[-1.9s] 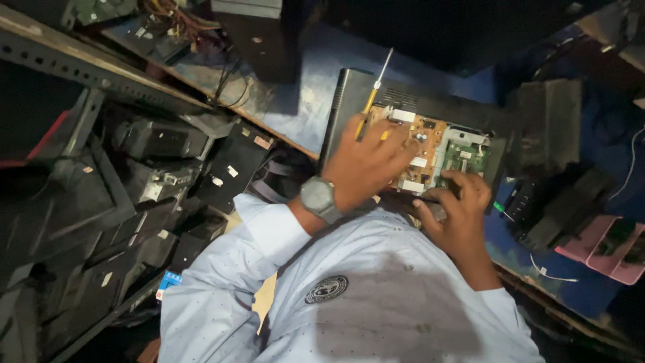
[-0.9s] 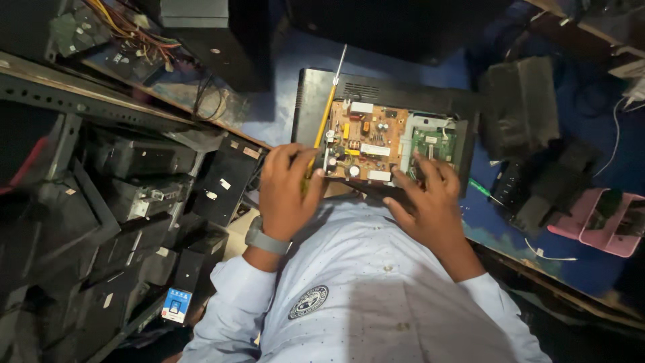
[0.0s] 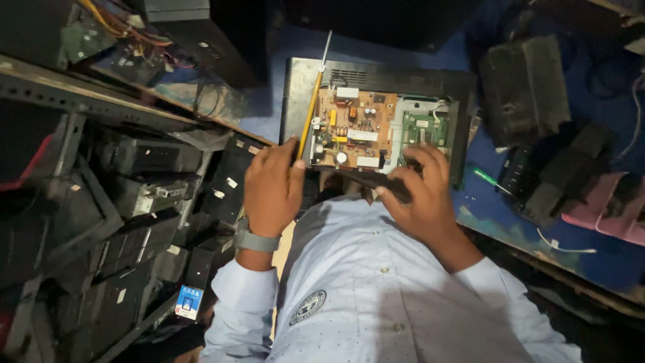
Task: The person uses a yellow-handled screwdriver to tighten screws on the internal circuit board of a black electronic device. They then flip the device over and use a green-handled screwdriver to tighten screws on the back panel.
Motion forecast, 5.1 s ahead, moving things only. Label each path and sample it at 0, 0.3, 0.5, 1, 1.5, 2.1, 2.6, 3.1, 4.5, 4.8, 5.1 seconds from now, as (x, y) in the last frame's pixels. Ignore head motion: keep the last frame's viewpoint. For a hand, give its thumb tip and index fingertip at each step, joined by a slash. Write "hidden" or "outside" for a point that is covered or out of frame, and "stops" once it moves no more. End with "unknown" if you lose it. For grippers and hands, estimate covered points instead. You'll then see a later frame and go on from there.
left hand: (300, 164)/(293, 140) (295, 152)/(292, 131) (297, 157)/(292, 122) (298, 168)/(299, 124) (296, 168)/(295, 122) (295, 164)/(299, 121) (306, 147)/(296, 110) (314, 153)/(298, 108) (317, 152)/(300, 112) (316, 152)/(300, 117) (317, 152)/(300, 118)
right hand: (379, 191)/(391, 175) (377, 189)/(392, 186) (378, 193)/(386, 165) (374, 186)/(387, 166) (376, 185)/(385, 175) (377, 187)/(385, 163) (374, 187)/(384, 166) (336, 177)/(345, 147) (342, 173)/(348, 149) stops

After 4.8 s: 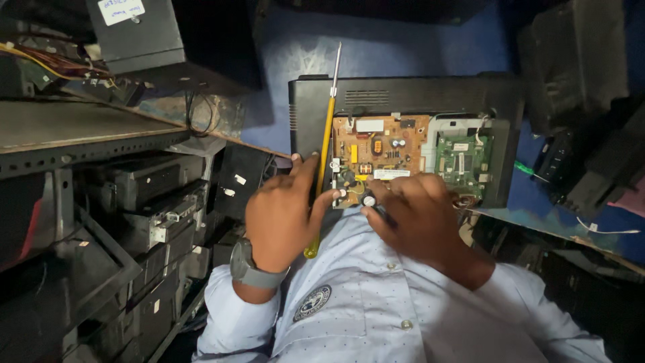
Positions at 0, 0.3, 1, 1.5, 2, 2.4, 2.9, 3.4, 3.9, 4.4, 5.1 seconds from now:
left hand: (336, 193)/(311, 153) (336, 193)/(312, 155) (331, 192)/(310, 158) (315, 154)/(314, 140) (347, 128)/(354, 109) (348, 125)/(360, 119) (348, 132)/(355, 122) (345, 133)/(353, 123) (352, 129)/(351, 122) (352, 135)/(348, 126) (370, 135)/(360, 113)
right hand: (367, 212)/(371, 184) (367, 214)/(371, 184) (406, 219)/(409, 212) (428, 228)/(435, 226) (437, 227)/(445, 216) (434, 228)/(441, 216) (430, 225)/(436, 213) stops

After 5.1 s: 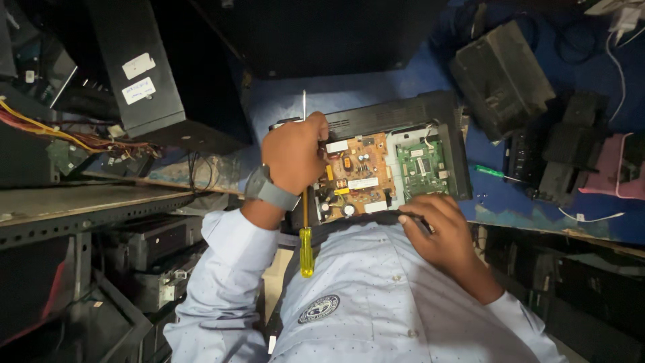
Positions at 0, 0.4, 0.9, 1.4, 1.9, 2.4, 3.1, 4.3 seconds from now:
left hand: (335, 153)/(322, 136) (335, 153)/(320, 131) (309, 152)/(302, 131) (294, 181)/(289, 168) (294, 184)/(290, 172) (295, 186)/(291, 174) (305, 190)/(301, 174) (322, 168)/(312, 141)
right hand: (402, 219)/(404, 207) (402, 219)/(405, 208) (405, 219)/(405, 203) (319, 152)/(304, 131) (321, 151)/(316, 143) (327, 145)/(316, 141) (410, 162)/(413, 150) (393, 184)/(386, 162)

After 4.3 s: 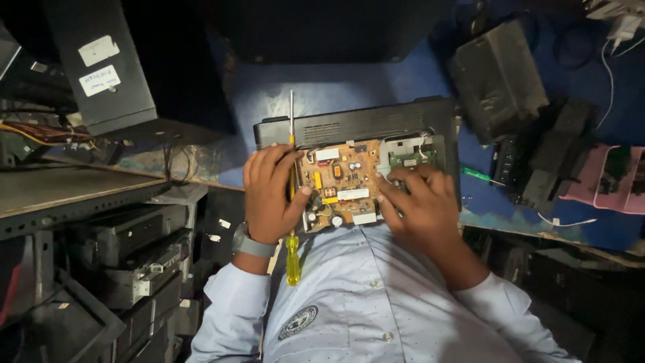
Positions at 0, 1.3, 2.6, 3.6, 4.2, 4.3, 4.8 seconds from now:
long yellow-handled screwdriver: (292, 188) (292, 188) (292, 188) (292, 188) (294, 192) (290, 190) (274, 206)
left hand: (310, 185)/(299, 153) (312, 177)/(306, 148) (313, 177)/(304, 149) (295, 217)/(285, 198) (307, 234)/(292, 215) (308, 240)/(288, 206) (301, 249)/(301, 235)
right hand: (385, 201)/(378, 178) (422, 214)/(431, 211) (381, 193)/(382, 177) (481, 204)/(489, 194) (494, 202)/(493, 203) (486, 204)/(484, 203) (471, 199)/(473, 197)

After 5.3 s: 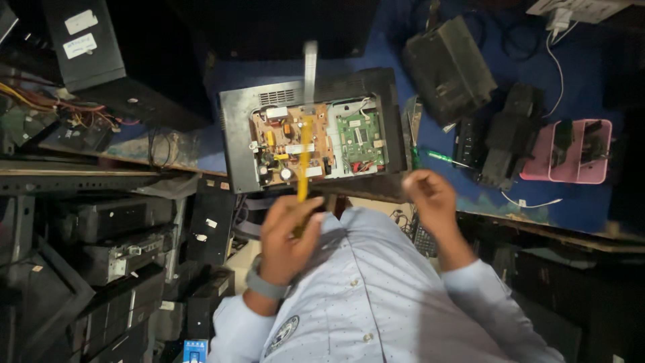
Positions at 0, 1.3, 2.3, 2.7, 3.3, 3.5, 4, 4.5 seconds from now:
long yellow-handled screwdriver: (304, 161) (364, 129) (367, 202) (369, 202) (373, 217) (376, 221) (376, 214) (454, 176)
left hand: (320, 218)/(317, 199) (340, 212)/(344, 208) (278, 184)/(278, 174) (282, 186)/(284, 178) (283, 199)/(288, 195) (288, 203)/(292, 199) (286, 202)/(284, 180) (223, 179)/(219, 173)
right hand: (408, 183)/(409, 182) (349, 238)/(341, 220) (412, 223)/(411, 216) (415, 221)/(416, 216) (427, 228)/(422, 240) (429, 229)/(425, 247) (431, 227)/(428, 229) (517, 207)/(519, 185)

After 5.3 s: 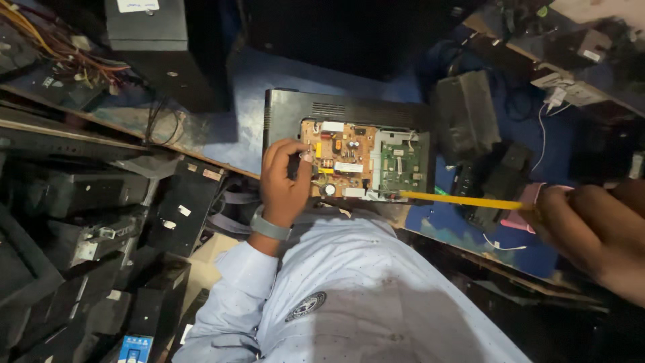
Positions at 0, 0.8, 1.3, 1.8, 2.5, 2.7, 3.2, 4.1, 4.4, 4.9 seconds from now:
long yellow-handled screwdriver: (472, 202) (468, 194) (468, 192) (453, 199) (443, 195) (455, 193) (453, 203) (463, 202) (467, 210) (466, 209)
left hand: (307, 157)/(305, 148) (310, 158)/(306, 149) (313, 157)/(309, 148) (408, 202)/(418, 179) (424, 205)/(429, 196) (430, 215)/(437, 188) (422, 201)/(438, 193) (434, 206)/(446, 194) (438, 219)/(451, 199) (436, 209)/(442, 195)
right hand: (545, 223)/(534, 191) (521, 218)/(532, 191) (523, 216)/(535, 193) (515, 252)/(478, 192) (493, 244)/(504, 185) (494, 200)/(551, 200) (496, 260)/(516, 197) (479, 247)/(532, 200) (471, 254)/(512, 196) (486, 257)/(526, 211)

